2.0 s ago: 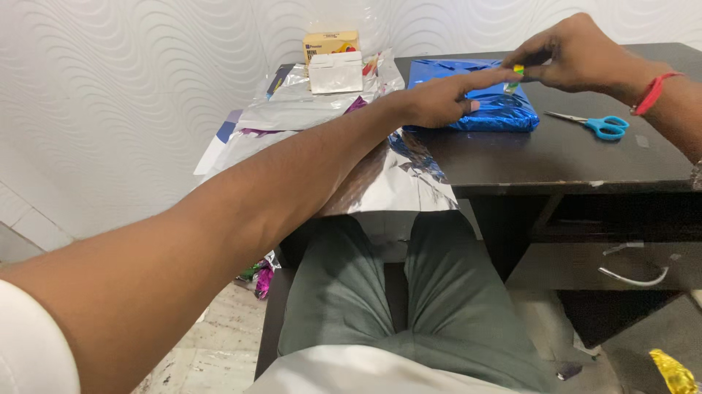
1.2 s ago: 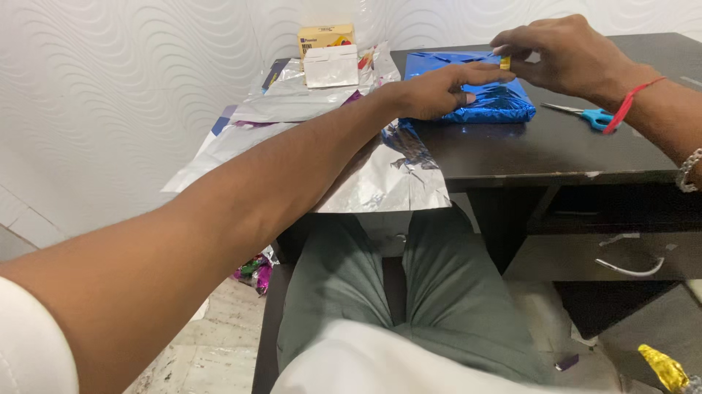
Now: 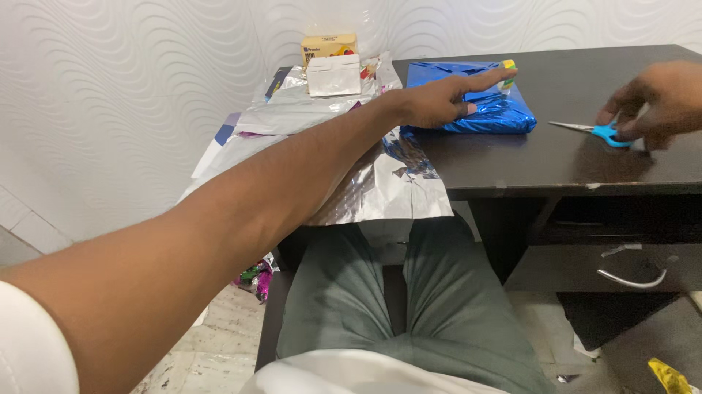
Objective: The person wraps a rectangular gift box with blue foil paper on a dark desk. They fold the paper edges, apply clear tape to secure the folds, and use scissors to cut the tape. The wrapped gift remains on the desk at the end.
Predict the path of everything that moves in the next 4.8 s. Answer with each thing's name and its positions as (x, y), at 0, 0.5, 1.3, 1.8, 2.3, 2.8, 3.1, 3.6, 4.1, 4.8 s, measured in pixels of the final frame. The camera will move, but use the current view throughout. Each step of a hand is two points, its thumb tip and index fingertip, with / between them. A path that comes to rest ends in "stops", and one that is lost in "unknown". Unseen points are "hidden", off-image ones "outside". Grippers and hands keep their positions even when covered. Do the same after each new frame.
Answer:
blue-handled scissors: (600, 131) (592, 108) (545, 97) (539, 97) (542, 91) (604, 116) stops
small clear tape roll with yellow-green core: (508, 73) (508, 74) (509, 72) (508, 72) (504, 61) (499, 55) (500, 51) (471, 26) (449, 18) (425, 50)
left hand: (471, 114)/(510, 69) (473, 113)/(513, 71) (472, 113)/(514, 71) (472, 113)/(511, 71) (472, 115)/(510, 69) (469, 113)/(507, 63) (472, 111)/(505, 58) (466, 111)/(476, 26) (451, 109)/(457, 23) (431, 106)/(430, 48)
right hand: (616, 144)/(612, 129) (606, 118)/(602, 101) (576, 100)/(552, 93) (562, 100)/(543, 93) (560, 89)/(550, 81) (579, 102)/(580, 85) (511, 121)/(534, 105) (495, 113)/(498, 99) (484, 115)/(493, 101) (466, 114)/(464, 102)

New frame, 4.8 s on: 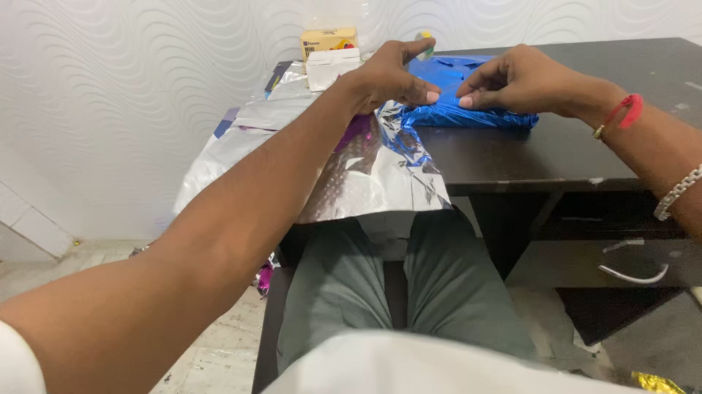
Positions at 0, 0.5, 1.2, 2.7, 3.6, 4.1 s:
small clear tape roll with yellow-green core: (424, 45) (440, 23) (478, 59) (472, 55) (453, 55) (464, 45)
left hand: (430, 101)/(430, 42) (428, 107)/(449, 29) (467, 77)/(479, 43) (464, 65)/(470, 43) (462, 65)/(446, 46) (469, 59)/(455, 37)
right hand: (466, 109)/(464, 97) (461, 111)/(465, 99) (474, 103)/(490, 96) (482, 64)/(479, 70) (477, 75)/(473, 83) (504, 59)/(490, 68)

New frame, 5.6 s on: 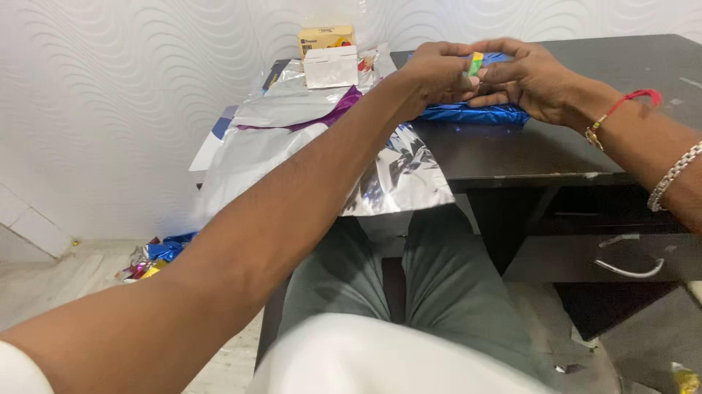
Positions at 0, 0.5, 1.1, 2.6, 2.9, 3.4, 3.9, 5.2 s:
small clear tape roll with yellow-green core: (475, 65) (475, 67) (476, 67) (467, 78) (467, 78) (463, 79) (466, 72) hidden
left hand: (475, 74)/(470, 52) (475, 84)/(473, 65) (462, 83)/(440, 54) (466, 107)/(456, 102) (462, 103)/(440, 94) (454, 104)/(437, 96) (461, 103)/(465, 98) (464, 109)/(459, 101)
right hand: (481, 73)/(473, 53) (476, 75)/(469, 71) (475, 72)/(470, 67) (465, 77)/(463, 66) (467, 79)/(465, 66) (461, 77)/(462, 66) (476, 75)/(470, 58) (468, 76)/(466, 55)

